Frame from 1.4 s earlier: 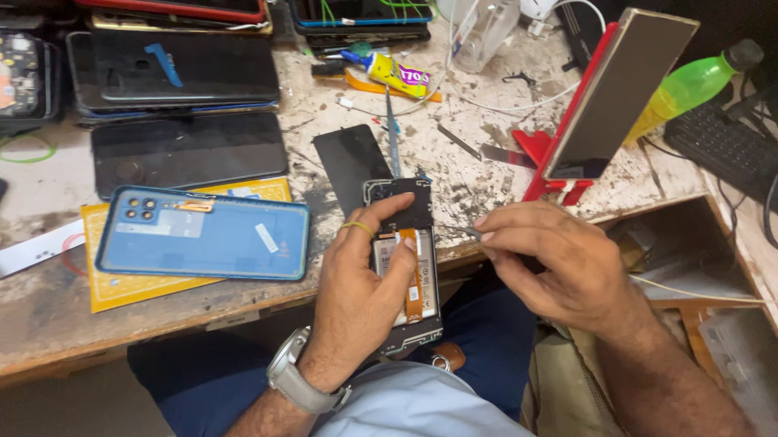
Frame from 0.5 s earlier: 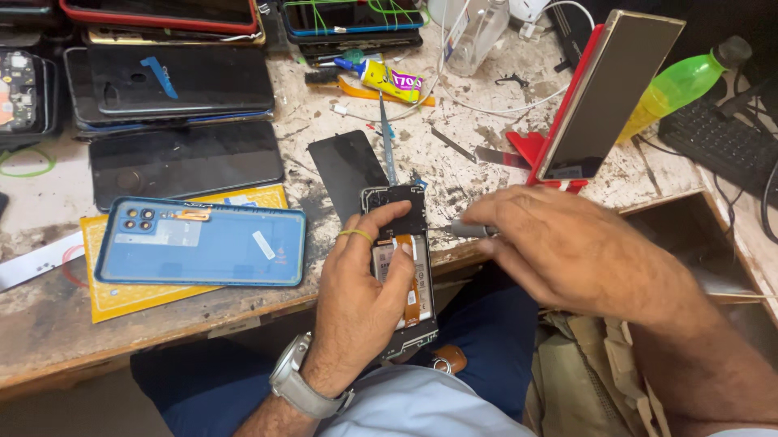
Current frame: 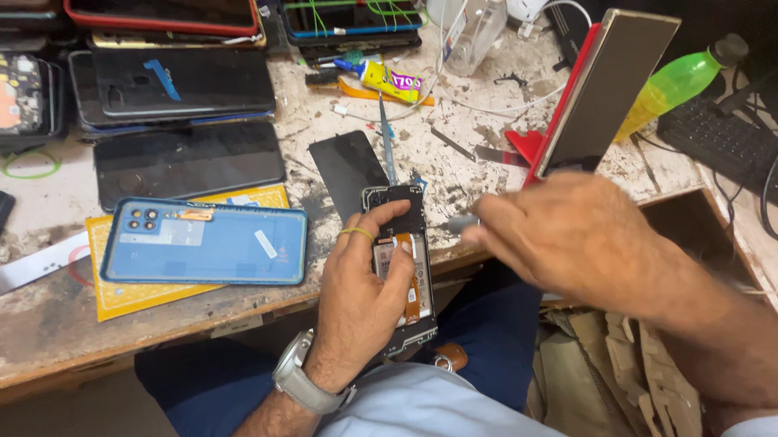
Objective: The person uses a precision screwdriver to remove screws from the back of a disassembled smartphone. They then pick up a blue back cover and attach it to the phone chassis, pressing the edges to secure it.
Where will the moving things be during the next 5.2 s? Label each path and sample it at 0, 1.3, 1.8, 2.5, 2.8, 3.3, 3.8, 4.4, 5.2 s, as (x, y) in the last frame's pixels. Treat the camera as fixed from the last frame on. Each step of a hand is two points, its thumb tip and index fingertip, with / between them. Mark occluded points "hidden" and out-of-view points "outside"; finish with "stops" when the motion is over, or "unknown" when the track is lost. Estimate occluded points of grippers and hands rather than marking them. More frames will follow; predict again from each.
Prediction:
black smartphone chassis: (402, 272) (402, 270) (401, 266) (221, 365) (189, 378) (159, 396) (158, 361) (147, 340) (251, 317)
blue phone back cover: (204, 243) (204, 243) (204, 243) (204, 243) (204, 243) (197, 238) (208, 239) (257, 300) (353, 326)
silver precision screwdriver: (464, 225) (457, 224) (466, 219) (445, 165) stops
left hand: (401, 247)/(400, 206) (397, 247)/(396, 206) (398, 246)/(395, 202) (210, 340)/(188, 294) (128, 382)/(177, 300) (92, 395)/(131, 305) (142, 342)/(142, 271) (199, 320)/(159, 250) (319, 325)/(287, 247)
right hand: (487, 245)/(513, 228) (469, 248)/(456, 221) (465, 227)/(468, 202) (437, 173)/(452, 161) (373, 196)/(377, 173) (262, 265)/(244, 184) (281, 269)/(275, 201) (345, 313)/(324, 246) (341, 263)/(325, 248)

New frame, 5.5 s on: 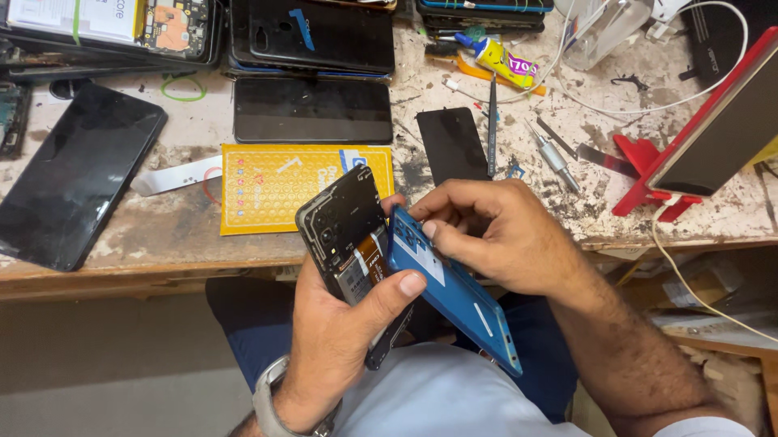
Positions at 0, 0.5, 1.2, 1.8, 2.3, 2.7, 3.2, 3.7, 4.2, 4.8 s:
black smartphone chassis: (357, 261) (347, 266) (334, 267) (325, 268) (321, 259) (324, 260) (323, 259) (325, 253) (340, 263) (334, 293)
blue phone back cover: (453, 288) (445, 290) (440, 302) (432, 310) (426, 309) (429, 309) (430, 310) (432, 306) (431, 268) (425, 198)
left hand: (417, 280)/(386, 205) (390, 266)/(379, 206) (369, 275)/(371, 208) (360, 292)/(362, 207) (345, 295)/(356, 196) (346, 292)/(358, 199) (333, 270)/(357, 203) (338, 278)/(359, 193) (348, 266)/(363, 220) (324, 300)/(361, 228)
right hand: (430, 234)/(417, 217) (441, 219)/(419, 213) (457, 262)/(430, 243) (457, 278)/(429, 256) (484, 248)/(426, 251) (486, 261)/(451, 233) (480, 270)/(435, 246) (502, 259)/(404, 291) (493, 248)/(444, 225) (467, 223)/(478, 166)

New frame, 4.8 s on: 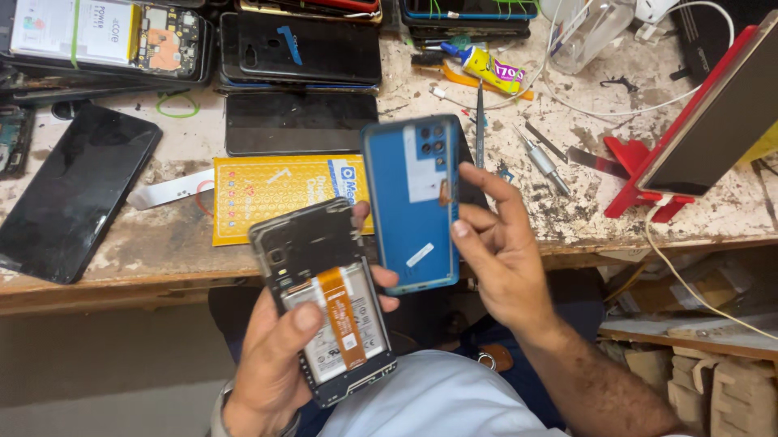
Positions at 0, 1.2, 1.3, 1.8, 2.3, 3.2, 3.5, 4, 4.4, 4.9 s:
black smartphone chassis: (323, 301) (376, 270) (376, 270) (381, 265) (386, 260) (372, 256) (373, 246) (364, 236) stops
blue phone back cover: (413, 205) (428, 197) (428, 198) (433, 191) (436, 185) (430, 177) (386, 176) (366, 203) stops
left hand: (311, 309)/(351, 236) (349, 267)/(406, 220) (343, 267)/(406, 222) (349, 267)/(410, 219) (343, 254)/(411, 207) (290, 243)/(364, 182) (308, 246)/(355, 185) (317, 240)/(377, 184) (312, 248)/(325, 180) (316, 241)/(331, 172)
right hand: (459, 228)/(468, 172) (462, 213)/(462, 183) (460, 212)/(459, 187) (464, 207)/(464, 181) (463, 203)/(461, 185) (449, 175)/(449, 160) (416, 190)/(415, 178) (388, 248)/(375, 233) (386, 257)/(371, 238) (390, 256)/(377, 241)

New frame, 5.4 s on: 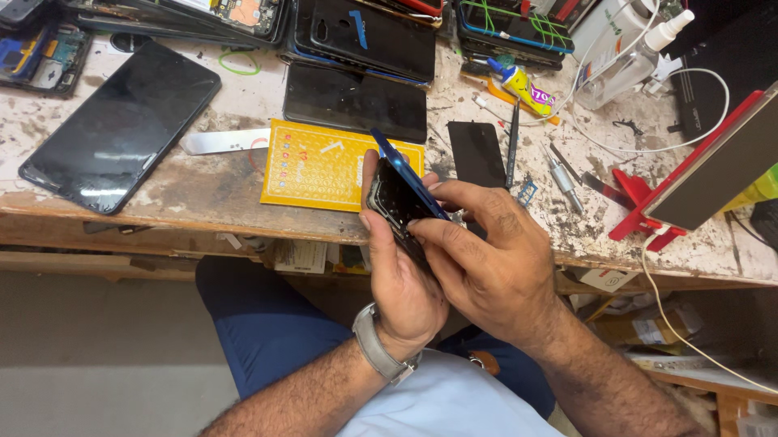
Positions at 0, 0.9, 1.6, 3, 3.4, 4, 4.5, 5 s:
black smartphone chassis: (400, 227) (405, 235) (408, 230) (419, 229) (423, 215) (413, 192) (423, 180) (421, 179)
blue phone back cover: (416, 188) (418, 194) (427, 188) (428, 195) (425, 178) (425, 170) (426, 163) (427, 161)
left hand: (358, 215)/(374, 158) (359, 218)/(386, 162) (363, 217)/(383, 159) (363, 203)/(382, 149) (361, 188)/(385, 133) (351, 155)/(369, 95) (358, 140)/(365, 72) (354, 140)/(363, 74)
right hand: (424, 242)/(420, 223) (431, 256)/(418, 232) (430, 246)/(427, 226) (444, 244)/(455, 203) (455, 236)/(451, 187) (457, 231)/(452, 175) (451, 225)/(448, 171) (450, 222)/(450, 168)

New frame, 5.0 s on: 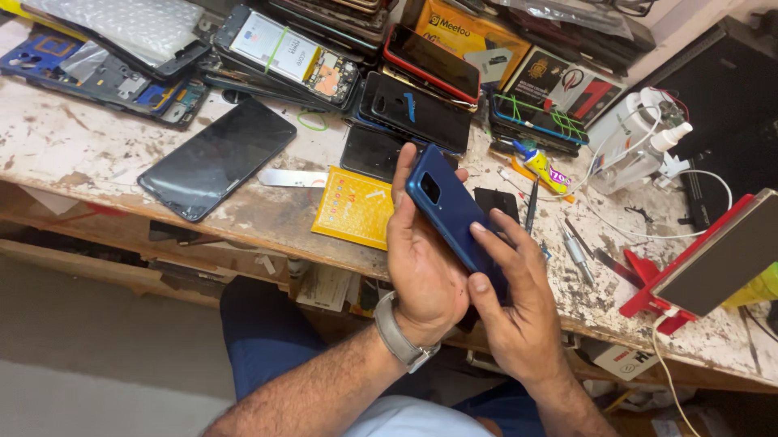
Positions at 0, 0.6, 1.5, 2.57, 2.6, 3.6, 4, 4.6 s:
black smartphone chassis: (451, 235) (456, 228) (504, 253) (504, 273) (504, 274) (502, 272) (523, 273) (497, 240)
blue phone back cover: (457, 221) (460, 218) (510, 246) (505, 265) (506, 266) (505, 266) (526, 267) (501, 232)
left hand: (399, 196)/(412, 146) (404, 180)/(417, 140) (481, 222)/(487, 194) (478, 268)/(483, 249) (479, 270)/(483, 250) (466, 263)/(465, 239) (484, 275)/(491, 252) (476, 252)/(472, 227)
right hand: (472, 277)/(476, 230) (472, 273)/(474, 224) (526, 300)/(513, 251) (539, 290)/(552, 271) (540, 289)/(552, 271) (575, 299)/(581, 281) (540, 293)/(558, 260) (534, 269)/(558, 238)

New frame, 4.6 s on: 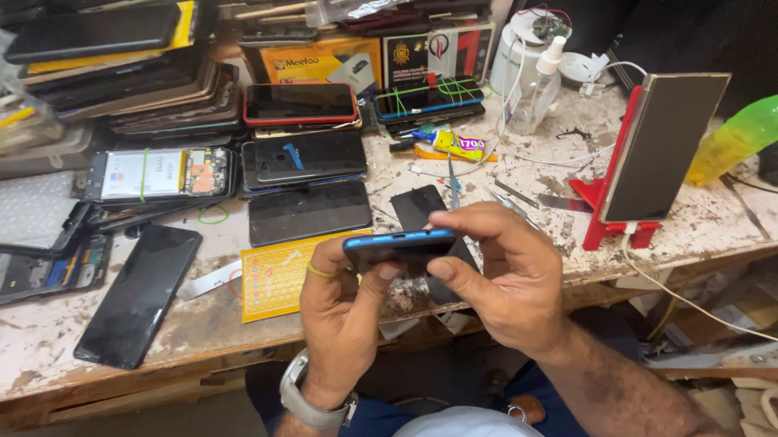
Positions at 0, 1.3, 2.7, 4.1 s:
black smartphone chassis: (399, 250) (427, 294) (425, 321) (440, 281)
blue phone back cover: (399, 240) (426, 290) (425, 318) (438, 269)
left hand: (390, 268)/(374, 246) (384, 303)/(378, 284) (378, 331)/(366, 302) (365, 297)/(355, 272)
right hand: (442, 263)/(450, 224) (486, 287)/(490, 265) (474, 321)/(481, 302) (512, 283)/(517, 263)

